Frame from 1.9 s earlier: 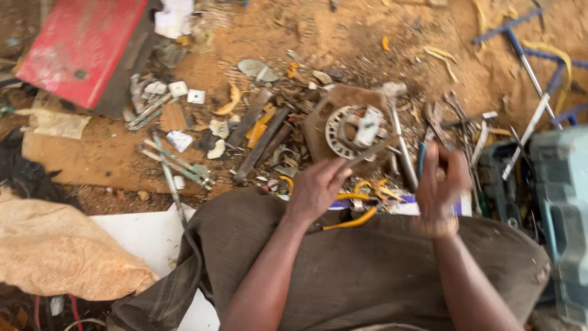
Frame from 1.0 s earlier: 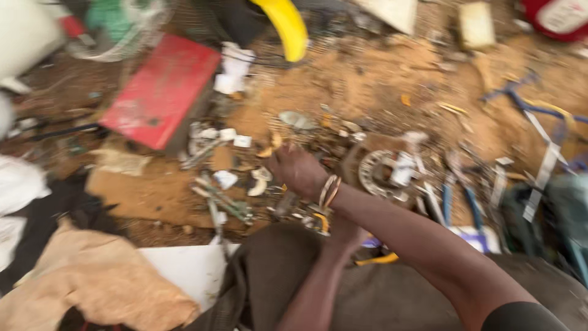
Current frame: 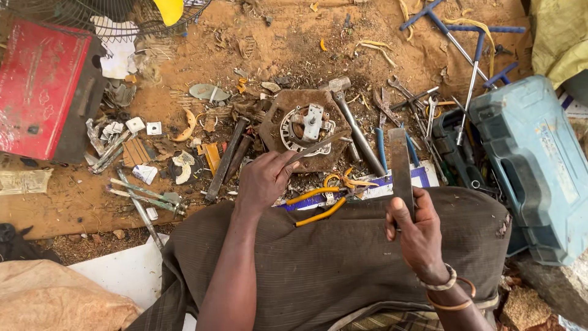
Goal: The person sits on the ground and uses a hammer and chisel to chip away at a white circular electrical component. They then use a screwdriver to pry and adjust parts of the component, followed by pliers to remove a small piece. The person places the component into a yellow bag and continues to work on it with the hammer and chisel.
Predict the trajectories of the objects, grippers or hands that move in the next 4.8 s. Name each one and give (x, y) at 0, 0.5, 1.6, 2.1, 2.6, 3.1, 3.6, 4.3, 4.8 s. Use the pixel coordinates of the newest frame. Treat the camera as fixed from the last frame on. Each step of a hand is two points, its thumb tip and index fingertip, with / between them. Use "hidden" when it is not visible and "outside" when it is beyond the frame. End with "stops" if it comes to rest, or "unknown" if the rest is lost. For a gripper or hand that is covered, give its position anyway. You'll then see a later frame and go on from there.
flat rusty metal file: (317, 147) (316, 150) (316, 149) (285, 161) (284, 101) (285, 106) (291, 105) (332, 152) (322, 146)
thick flat steel chisel: (401, 173) (397, 173) (522, 193) (382, 151) (357, 133) (366, 129) (361, 145) (390, 164) (391, 155)
left hand: (296, 167)/(292, 155) (295, 170)/(294, 156) (296, 168)/(294, 155) (291, 166)/(291, 154) (277, 129)/(281, 117) (282, 134)/(283, 124) (285, 134)/(289, 126) (316, 173)/(311, 159) (311, 165)/(305, 152)
right hand: (398, 202)/(398, 194) (396, 203)/(397, 194) (499, 176)/(517, 153) (376, 175)/(372, 177) (354, 149)/(352, 158) (361, 151)/(359, 157) (367, 157)/(371, 158) (388, 188)/(392, 178) (389, 179)/(391, 170)

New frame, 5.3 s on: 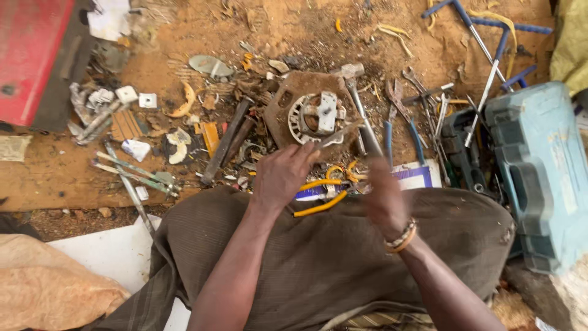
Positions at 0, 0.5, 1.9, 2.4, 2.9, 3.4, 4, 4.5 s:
flat rusty metal file: (331, 138) (302, 116) (335, 139) (332, 141) (333, 139) (330, 152) (195, 110) (210, 97)
thick flat steel chisel: (372, 152) (392, 155) (415, 169) (405, 166) (399, 159) (394, 152) (389, 68) (372, 71)
left hand: (316, 158)/(312, 146) (297, 137)/(300, 119) (317, 160)/(316, 145) (315, 159)/(312, 147) (318, 160)/(315, 147) (315, 167)/(310, 155) (201, 127)/(192, 122) (218, 118)/(214, 115)
right hand: (373, 165)/(379, 166) (383, 173)/(380, 181) (408, 189)/(416, 175) (401, 191)/(409, 175) outside/(565, 202) (387, 181)/(381, 187) (389, 81)/(396, 84) (343, 221)/(330, 209)

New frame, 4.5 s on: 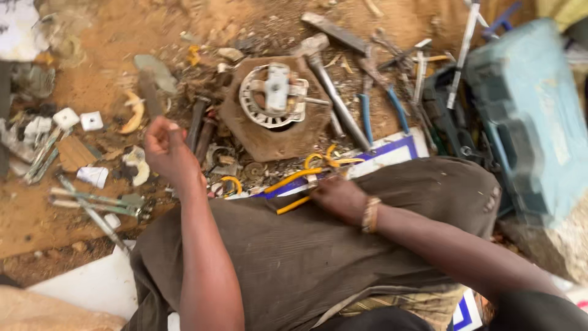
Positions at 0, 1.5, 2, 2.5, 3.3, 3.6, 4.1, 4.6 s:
flat rusty metal file: (153, 103) hidden (161, 114) stops
white round electric motor: (273, 94) (273, 94) (286, 99) (280, 95) (284, 94) (282, 96) (277, 93) (277, 93)
yellow-handled pliers: (303, 184) (313, 158) stops
blue-grey plastic toolbox with lid: (519, 120) (515, 101) (587, 125) (549, 125) stops
green screwdriver with bare steel shaft: hidden hidden (421, 120) (421, 120) (421, 120) (422, 126) (427, 101) (433, 76)
left hand: (172, 121)/(168, 118) (258, 178)/(264, 176) (293, 102)/(261, 67) (290, 101)/(264, 71) (293, 103)/(267, 71) (291, 102)/(264, 69) (289, 140)/(255, 107) (252, 231)/(223, 214)
right hand: (330, 201)/(316, 191) (486, 136)/(485, 129) outside (429, 142)/(425, 134) (417, 165)/(419, 143) (421, 167)/(422, 146) (432, 193)/(433, 180) (445, 127)/(442, 110)

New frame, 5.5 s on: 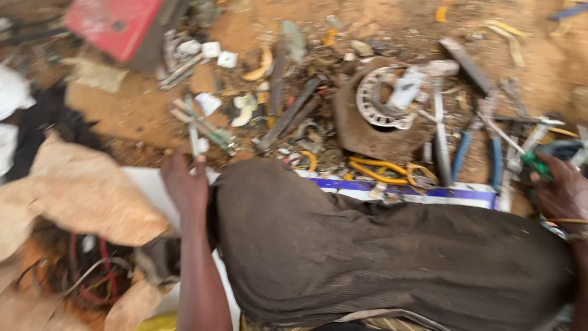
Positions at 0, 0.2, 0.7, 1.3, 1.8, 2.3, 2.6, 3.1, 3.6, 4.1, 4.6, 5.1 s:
green screwdriver with bare steel shaft: (519, 150) (527, 178) (419, 281) (422, 199) (479, 169) (475, 168) (475, 168) (477, 168) (540, 173) (550, 186) (531, 216) (502, 167)
green screwdriver with yellow shaft: hidden hidden hidden hidden hidden hidden hidden hidden hidden (420, 203) (410, 198) (429, 184)
left hand: (201, 151)/(177, 141) (285, 173)/(282, 153) (404, 287)/(419, 271) (405, 199)/(403, 190) (451, 175)/(458, 162) (377, 193)/(381, 185) (391, 183)/(396, 175) (386, 126)/(380, 96) (406, 243)/(390, 223) (397, 208)/(398, 198) (394, 197)/(399, 189) (446, 192)/(437, 180)
right hand: (529, 169)/(544, 150) (523, 201)/(534, 184) (426, 302)/(428, 291) (520, 280)/(525, 274) outside outside outside (496, 176)/(489, 163) (542, 173)/(544, 172) (539, 192)/(539, 193) (520, 210)/(534, 197) (432, 200)/(431, 177)

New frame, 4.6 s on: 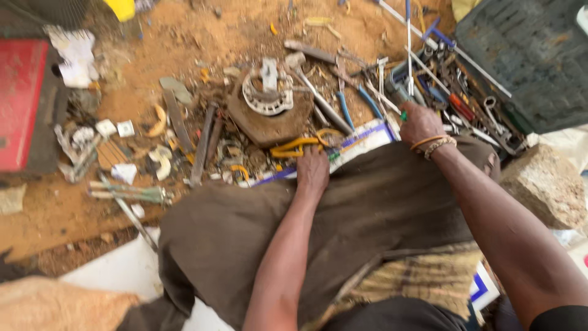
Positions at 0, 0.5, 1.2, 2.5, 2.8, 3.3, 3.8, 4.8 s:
white round electric motor: (267, 89) (267, 89) (276, 91) (268, 82) (275, 84) stops
green screwdriver with bare steel shaft: (393, 107) (371, 99) stops
green screwdriver with yellow shaft: (333, 154) (330, 130) (341, 87) (384, 50) (343, 65) (338, 62) (341, 60) (315, 65)
left hand: (321, 161)/(321, 153) (336, 122)/(328, 119) (299, 112)/(272, 71) (265, 81)/(263, 69) (289, 106)/(306, 91) stops
right hand: (396, 115)/(399, 103) (344, 143)/(333, 129) (351, 84)/(352, 72) (400, 58)/(396, 48) (356, 66)/(355, 54) (356, 65)/(347, 51) (364, 62)/(350, 53) (330, 55)/(314, 57)

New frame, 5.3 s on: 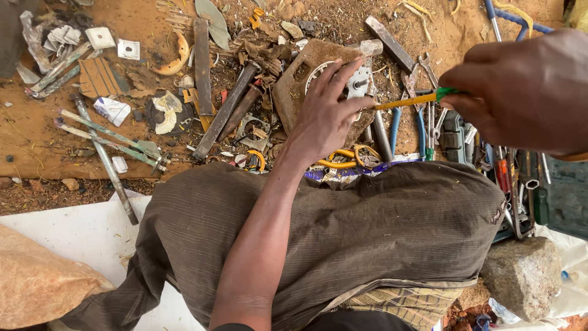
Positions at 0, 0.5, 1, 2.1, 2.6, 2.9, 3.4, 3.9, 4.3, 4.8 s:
green screwdriver with yellow shaft: (435, 96) (433, 107) (442, 127) (434, 107) (428, 106) (425, 107) (430, 102) (421, 103) (437, 108) (440, 110)
left hand: (352, 116)/(369, 106) (355, 82)/(357, 63) (352, 84)/(357, 68) (351, 112)/(375, 110) (356, 112)/(373, 110) (354, 113)/(371, 115) (356, 108)/(375, 110) (362, 111)/(376, 110) stops
right hand: (450, 111)/(453, 89) (437, 119)/(452, 116) (451, 144)/(455, 131) (448, 121)/(462, 114) (443, 127)/(459, 112) (440, 124)/(458, 115) (443, 125)/(448, 102) (456, 121)/(436, 104) (439, 115)/(440, 102) (441, 125)/(437, 110)

